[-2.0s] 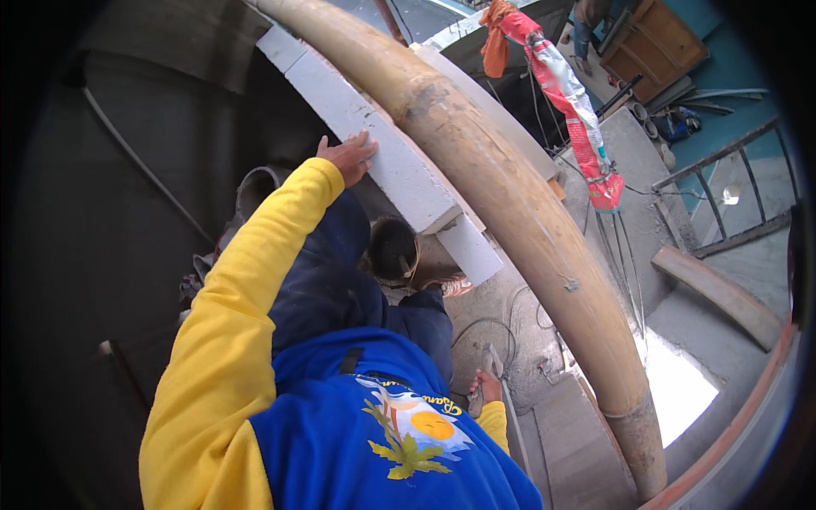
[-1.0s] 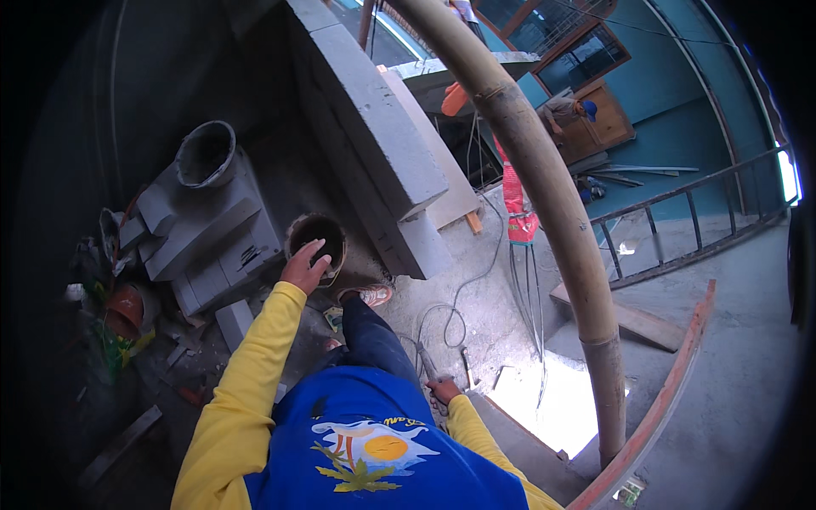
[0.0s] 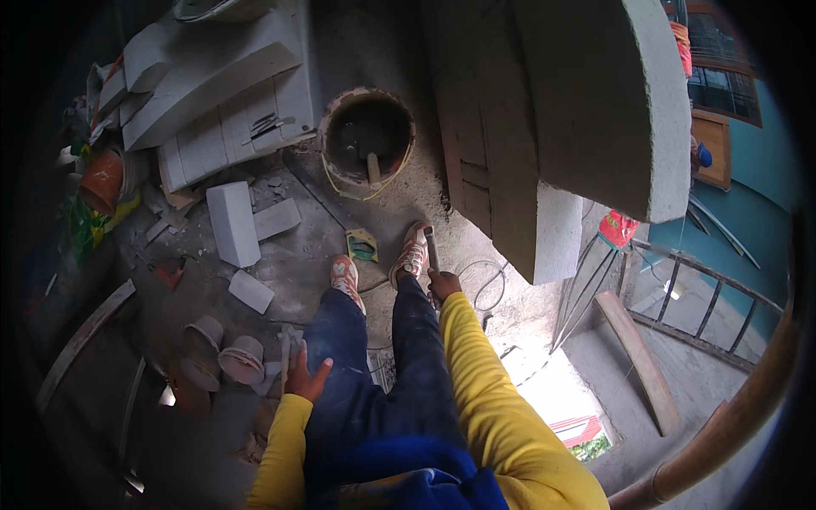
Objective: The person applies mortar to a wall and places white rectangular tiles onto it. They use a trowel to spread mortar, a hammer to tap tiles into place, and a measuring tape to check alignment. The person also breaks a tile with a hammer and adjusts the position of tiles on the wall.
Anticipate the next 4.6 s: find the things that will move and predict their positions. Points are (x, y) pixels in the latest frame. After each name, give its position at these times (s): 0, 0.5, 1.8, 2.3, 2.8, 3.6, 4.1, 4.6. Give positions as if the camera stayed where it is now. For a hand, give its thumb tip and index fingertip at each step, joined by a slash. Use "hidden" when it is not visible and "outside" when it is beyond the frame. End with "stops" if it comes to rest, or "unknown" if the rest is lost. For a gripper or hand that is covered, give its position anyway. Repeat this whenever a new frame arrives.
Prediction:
hammer: (433, 260) (470, 261) (481, 331) stops
wooden-handled trowel: (371, 156) (371, 156) outside outside (492, 103) (448, 241) (424, 227) (439, 253)
left hand: (329, 363)/(303, 341) (324, 355)/(296, 331) (325, 341)/(300, 322) (318, 341)/(297, 320) (305, 346)/(288, 322) (311, 351)/(293, 330) (390, 207)/(386, 201) (356, 184)/(359, 182)
right hand: (429, 270)/(431, 279) (444, 245)/(450, 245) outside outside/(464, 3) (462, 136)/(491, 136) (418, 275)/(442, 268) (413, 255)/(414, 252) (425, 290)/(432, 279)

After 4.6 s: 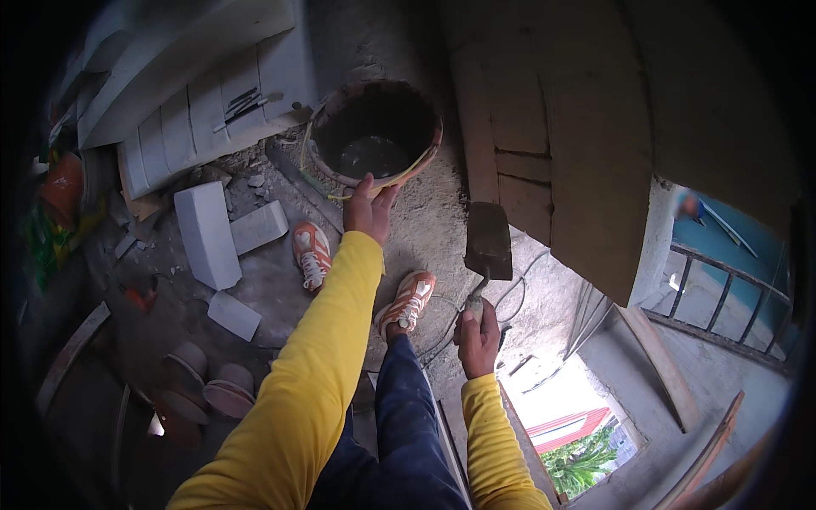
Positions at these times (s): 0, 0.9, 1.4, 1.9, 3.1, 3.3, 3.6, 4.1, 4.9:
wooden-handled trowel: (487, 268) (556, 364) hidden hidden (679, 218) (675, 208) (658, 120) outside hidden
orange mortar bucket with yellow handle: (375, 135) (196, 180) (43, 177) (88, 205) hidden hidden hidden hidden hidden
left hand: (373, 177)/(373, 176) (141, 306)/(142, 263) (46, 292)/(53, 281) (94, 273)/(105, 277) unknown
right hand: (467, 314)/(471, 299) (528, 468)/(527, 393) unknown

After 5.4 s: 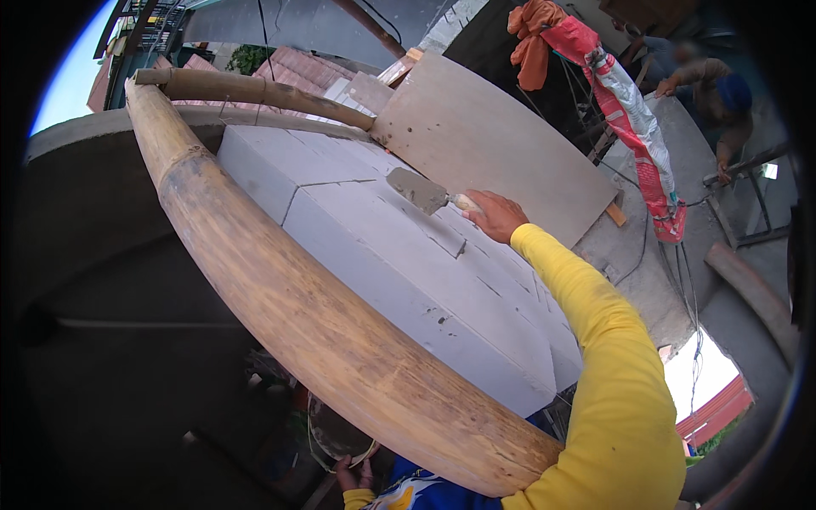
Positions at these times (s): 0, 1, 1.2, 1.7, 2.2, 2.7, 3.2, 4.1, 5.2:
wooden-handled trowel: (437, 198) (613, 165) (487, 422) (388, 423) (342, 424) (394, 359) (370, 335) hidden (382, 173)
orange mortar bucket with yellow handle: (342, 430) (307, 437) (297, 460) (286, 496) (300, 458) (353, 395) (336, 395) hidden hidden
left hand: (346, 456)/(349, 452) (381, 428)/(377, 415) (386, 430)/(383, 416) (365, 445)/(366, 436) (358, 407)/(360, 401) (394, 372)/(393, 365) (381, 362)/(399, 348) (312, 211)/(319, 208) (309, 211)/(317, 209)
right hand: (467, 213)/(469, 193) (632, 304)/(644, 235) outside/(590, 468) (419, 433)/(391, 429) (376, 451)/(370, 435) (413, 402)/(421, 384) (378, 358)/(389, 352) (459, 157)/(458, 156) (433, 161)/(437, 159)

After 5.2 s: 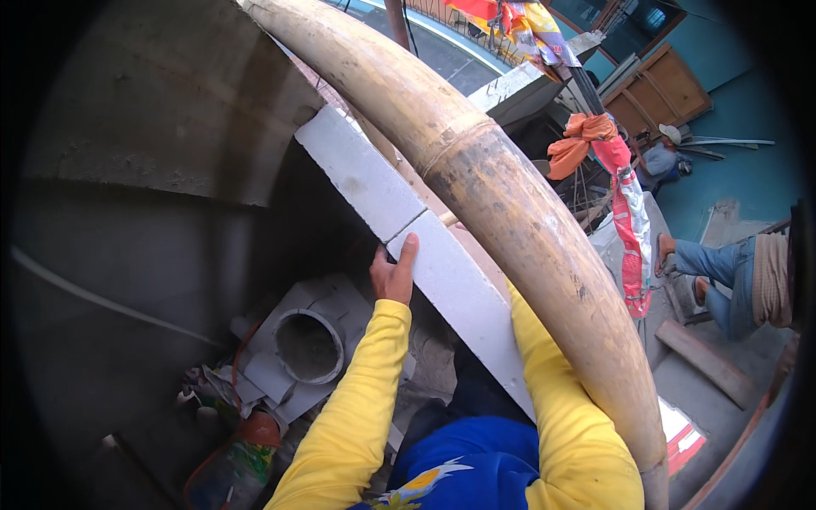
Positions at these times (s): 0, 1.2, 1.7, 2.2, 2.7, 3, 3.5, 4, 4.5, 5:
wooden-handled trowel: (447, 219) (502, 197) (477, 179) (477, 186) (583, 207) (546, 362) (521, 410) (537, 471) (559, 408) (539, 410)
left hand: (412, 235)/(397, 235) (387, 250)/(386, 253) (380, 243)/(377, 246) (389, 245)/(385, 248) (407, 233)/(396, 232) (405, 228)/(390, 228) (474, 320)/(429, 283) (527, 391)/(514, 352) (499, 386)/(492, 358) (398, 500)/(391, 499)
right hand: (502, 223)/(501, 222) (484, 204)/(483, 208) (471, 196)/(469, 199) (467, 200)/(465, 204) (578, 215)/(571, 224) (553, 318)/(546, 323) (511, 444)/(524, 428) (520, 487)/(527, 478) (549, 422)/(556, 414) (535, 427)/(545, 415)

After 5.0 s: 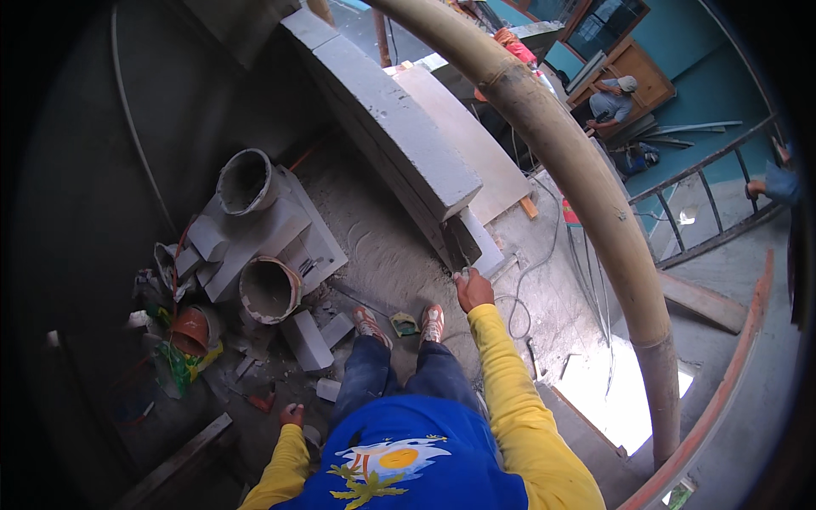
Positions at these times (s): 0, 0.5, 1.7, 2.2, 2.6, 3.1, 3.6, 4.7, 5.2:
wooden-handled trowel: (463, 255) (346, 302) (274, 272) stops
tape measure: hidden hidden hidden hidden (513, 377) (513, 377) (513, 377) (500, 371) (438, 379)
left hand: (307, 403)/(301, 403) (355, 441)/(356, 440) (342, 443)/(350, 439) (311, 394)/(325, 381) (371, 425)/(376, 420) (368, 401)/(361, 397) (384, 397)/(376, 392) (390, 388)/(383, 381) (422, 383)/(423, 383)
right hand: (460, 278)/(473, 274) (365, 324)/(367, 309) (293, 272)/(295, 260) (455, 386)/(465, 374) (442, 414)/(452, 403) (484, 393)/(485, 393) (538, 376)/(550, 377) (498, 364)/(495, 366) (425, 383)/(424, 375)

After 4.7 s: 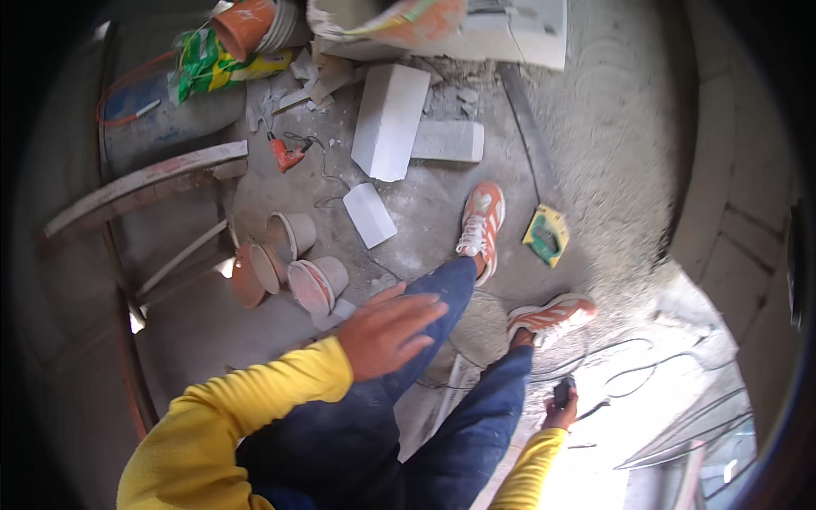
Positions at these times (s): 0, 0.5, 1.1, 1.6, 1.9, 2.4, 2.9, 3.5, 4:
tape measure: (564, 391) (514, 419) (550, 483) outside outside outside outside stops
left hand: (430, 343)/(434, 315) (482, 431)/(484, 417) (522, 455)/(532, 443) (532, 323)/(532, 274) (446, 365)/(439, 320) stops
right hand: (575, 396)/(568, 387) (485, 448)/(505, 415) (531, 506)/(570, 474) outside outside outside outside outside outside

